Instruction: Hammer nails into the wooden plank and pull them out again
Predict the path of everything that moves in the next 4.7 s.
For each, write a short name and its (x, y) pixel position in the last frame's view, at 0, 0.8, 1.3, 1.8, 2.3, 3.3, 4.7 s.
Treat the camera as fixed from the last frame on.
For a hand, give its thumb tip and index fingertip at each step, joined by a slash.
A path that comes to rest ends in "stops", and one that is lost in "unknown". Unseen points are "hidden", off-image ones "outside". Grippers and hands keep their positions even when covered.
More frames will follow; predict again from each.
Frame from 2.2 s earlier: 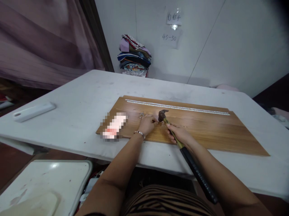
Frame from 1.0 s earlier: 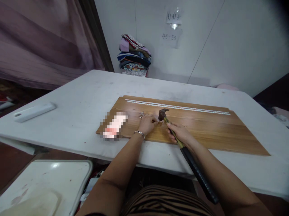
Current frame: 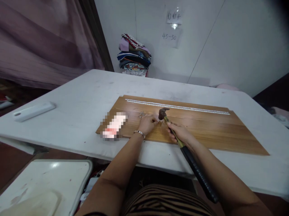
claw hammer with yellow and black handle: (186, 152) (186, 152) (186, 153) (182, 150) (162, 148) (129, 146) (128, 145)
left hand: (156, 122)/(157, 123) (157, 122)/(157, 123) (156, 122)/(157, 124) (159, 114)/(159, 120) unknown
right hand: (164, 123)/(168, 127) (164, 123)/(168, 127) (163, 124)/(167, 127) (166, 119)/(167, 121) (169, 124)/(165, 122) (201, 119)/(200, 121) (201, 119)/(200, 121)

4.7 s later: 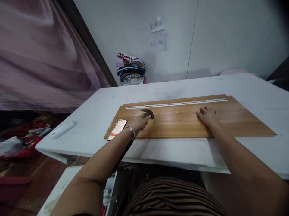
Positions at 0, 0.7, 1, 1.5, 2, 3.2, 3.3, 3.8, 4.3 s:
right hand: (198, 111)/(199, 113) (198, 111)/(199, 113) (198, 111)/(199, 113) (183, 112)/(183, 112) stops

